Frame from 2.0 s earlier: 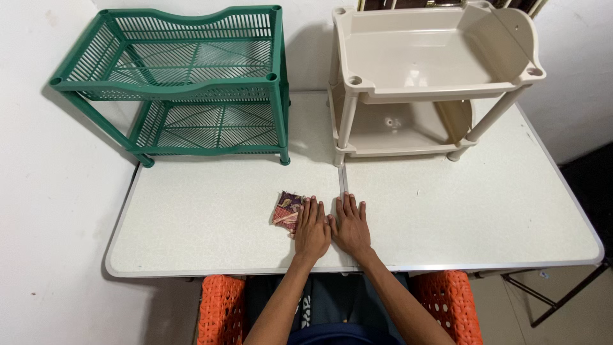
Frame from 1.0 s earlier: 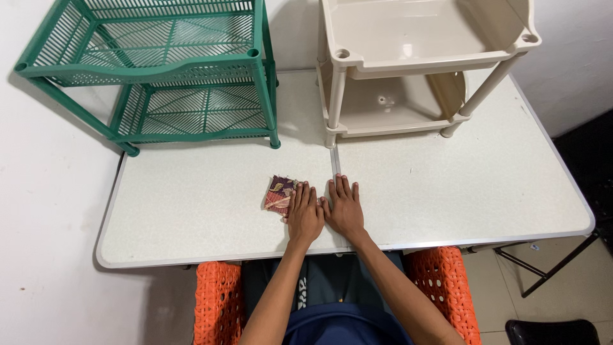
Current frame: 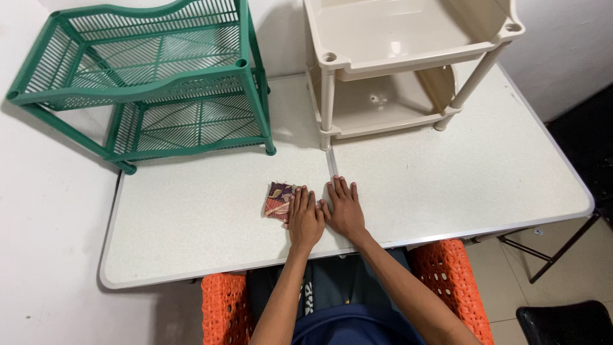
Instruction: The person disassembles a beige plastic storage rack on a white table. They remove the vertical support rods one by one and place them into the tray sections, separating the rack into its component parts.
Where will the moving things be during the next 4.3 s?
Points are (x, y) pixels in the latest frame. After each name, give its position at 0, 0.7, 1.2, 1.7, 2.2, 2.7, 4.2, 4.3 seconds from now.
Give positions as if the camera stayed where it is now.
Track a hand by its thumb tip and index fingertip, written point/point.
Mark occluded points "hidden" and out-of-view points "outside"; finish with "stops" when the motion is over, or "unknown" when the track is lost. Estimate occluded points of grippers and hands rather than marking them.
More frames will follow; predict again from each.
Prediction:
green plastic rack: (158, 84) (158, 84) (158, 84) (158, 84) (158, 84) (158, 84) (180, 90) (183, 101)
beige rack top tray: (407, 27) (407, 27) (407, 27) (400, 25) (398, 36) (381, 37) (388, 33) (388, 33)
beige rack base with rods: (383, 103) (383, 103) (383, 103) (380, 112) (378, 119) (365, 119) (375, 111) (375, 111)
left hand: (317, 206)/(311, 192) (324, 174)/(319, 165) (337, 87)/(307, 68) (327, 95)/(309, 73) (318, 99)/(305, 79) (306, 104)/(292, 88) (267, 124)/(251, 116) (265, 134)/(252, 127)
right hand: (323, 201)/(332, 182) (337, 182)/(338, 174) (392, 90)/(397, 71) (380, 80)/(392, 66) (370, 91)/(387, 77) (358, 91)/(370, 73) (285, 133)/(279, 109) (282, 131)/(278, 107)

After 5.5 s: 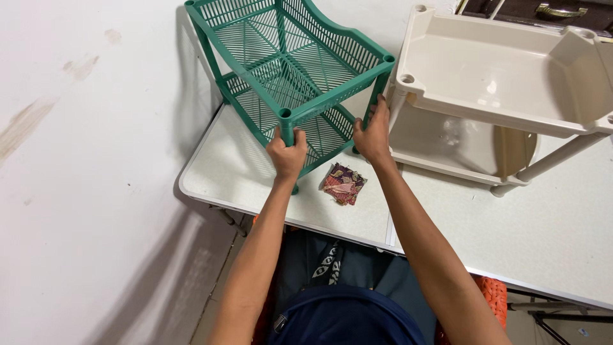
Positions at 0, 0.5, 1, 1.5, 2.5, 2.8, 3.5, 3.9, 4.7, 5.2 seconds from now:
green plastic rack: (290, 81) (277, 79) (258, 74) (244, 71) (227, 61) stops
beige rack top tray: (508, 72) (508, 72) (508, 72) (508, 72) (495, 76) (495, 76) (491, 81) (496, 83) (491, 83) (489, 85)
beige rack base with rods: (458, 146) (458, 146) (458, 146) (458, 146) (450, 148) (451, 149) (445, 153) (448, 157) (444, 156) (442, 157)
left hand: (296, 128)/(294, 133) (237, 112)/(236, 116) (216, 93)/(171, 80) (258, 151)/(242, 138) (398, 117)/(387, 100) (401, 112)/(391, 108) (402, 111)/(395, 121) (399, 118)/(393, 125) (395, 114)/(392, 120) (393, 111)/(391, 117)
right hand: (358, 121)/(382, 95) (334, 125)/(342, 109) (292, 128)/(300, 124) (261, 128)/(269, 120) (432, 108)/(434, 100) (409, 94)/(424, 89) (396, 101)/(423, 113) (395, 103)/(421, 115) (391, 100)/(415, 103) (384, 101)/(414, 107)

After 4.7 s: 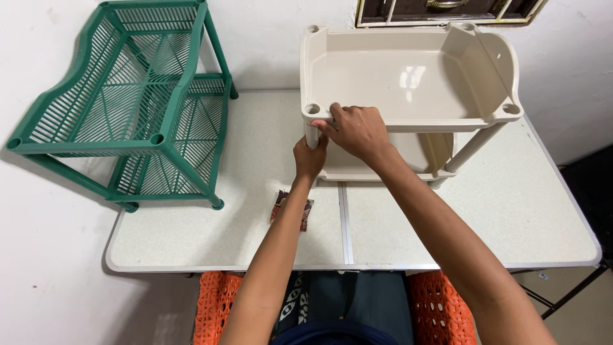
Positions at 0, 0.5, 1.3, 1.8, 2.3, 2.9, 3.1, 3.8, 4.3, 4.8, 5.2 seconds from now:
beige rack top tray: (407, 77) (407, 79) (412, 68) (386, 79) (365, 72) (361, 73) (356, 72) (353, 70) (354, 69) (357, 68) (345, 66)
beige rack base with rods: (385, 155) (384, 156) (386, 152) (364, 155) (355, 150) (354, 155) (349, 154) (347, 148) (347, 148) (347, 149) (334, 145)
left hand: (325, 131)/(324, 137) (323, 128)/(322, 133) (325, 129)/(321, 139) (300, 130)/(298, 137) (350, 136)/(345, 116) (411, 124)/(390, 114) (428, 131)/(408, 119) (424, 126)/(398, 119) (424, 120)/(401, 113) (395, 124)/(403, 100) (352, 196)/(353, 164)
right hand: (313, 124)/(338, 120) (306, 127)/(338, 125) (320, 112)/(343, 111) (389, 125)/(412, 126) (383, 111)/(385, 110) (466, 112)/(441, 115) (461, 117)/(433, 114) (436, 117)/(423, 110) (438, 112)/(418, 121) (422, 119)/(416, 124) (393, 160)/(397, 154)

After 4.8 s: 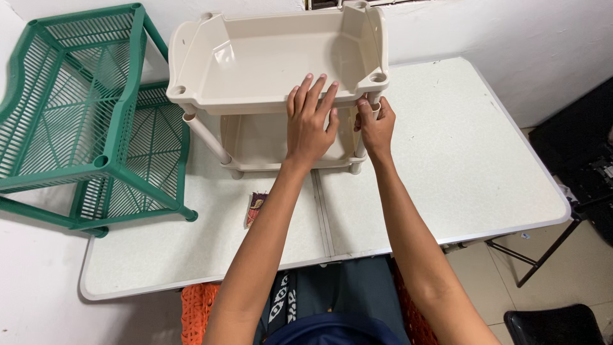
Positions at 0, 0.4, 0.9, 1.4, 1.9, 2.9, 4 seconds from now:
beige rack top tray: (280, 58) (279, 56) (307, 53) (301, 55) (308, 54) (310, 62) (286, 55)
beige rack base with rods: (289, 142) (286, 138) (302, 129) (302, 134) (303, 135) (309, 146) (295, 145)
left hand: (333, 109)/(336, 84) (315, 186)/(309, 155) (308, 181)/(303, 152) (318, 197)/(289, 165) (335, 200)/(288, 166) (303, 196)/(285, 168) (313, 172)/(308, 158)
right hand: (362, 100)/(359, 105) (348, 144)/(352, 137) (343, 166)/(350, 156) (325, 190)/(327, 162) (332, 193)/(337, 175) (288, 201)/(303, 188) (323, 172)/(320, 159)

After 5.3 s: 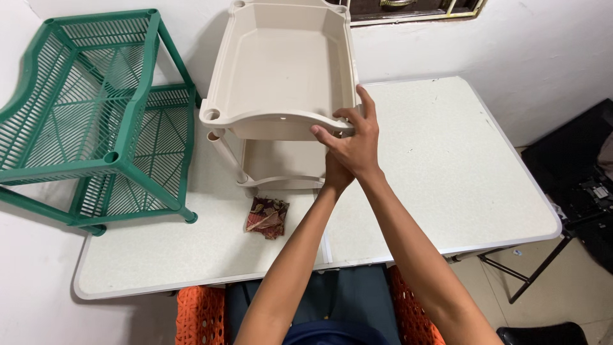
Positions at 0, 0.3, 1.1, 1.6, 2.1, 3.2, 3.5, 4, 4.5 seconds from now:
beige rack top tray: (283, 69) (282, 72) (283, 69) (287, 71) (287, 63) (289, 33) (289, 62) (297, 63) (318, 54)
beige rack base with rods: (287, 161) (286, 166) (286, 160) (288, 162) (290, 155) (289, 135) (289, 149) (289, 150) (303, 132)
left hand: (336, 133)/(356, 119) (338, 134)/(348, 121) (360, 143)/(357, 143) (361, 155)/(356, 152) (359, 134)/(354, 124) (358, 133)/(348, 143) (354, 130)/(348, 142) (342, 166)/(336, 158) (307, 161)/(302, 156)
right hand: (315, 132)/(336, 119) (312, 137)/(337, 129) (312, 121)/(336, 124) (313, 126)/(335, 127) (311, 124)/(340, 114) (333, 83)/(357, 80) (328, 108)/(350, 97) (309, 127)/(338, 119) (285, 115)/(303, 106)

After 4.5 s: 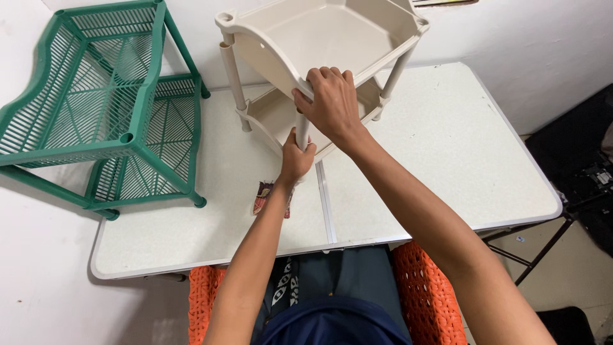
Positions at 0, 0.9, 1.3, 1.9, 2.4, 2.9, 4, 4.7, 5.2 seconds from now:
beige rack top tray: (324, 34) (287, 45) (287, 42) (292, 47) (292, 47) (291, 47) (290, 48) (291, 45) (349, 15)
beige rack base with rods: (308, 115) (295, 116) (293, 115) (293, 124) (292, 123) (291, 124) (289, 126) (288, 127) (296, 115)
left hand: (312, 144)/(308, 138) (280, 136)/(269, 120) (314, 105)/(310, 74) (329, 95)/(323, 85) (355, 102)/(344, 96) (355, 103)/(346, 93) (333, 101)/(343, 93) (337, 96)/(347, 84) (375, 92)/(395, 87)
right hand: (292, 94)/(309, 86) (384, 65)/(388, 50) (373, 71)/(377, 64) (374, 101)/(367, 93) (366, 99)/(360, 97) (369, 97)/(361, 98) (361, 92)/(354, 115) (366, 85)/(351, 101) (444, 60)/(405, 60)

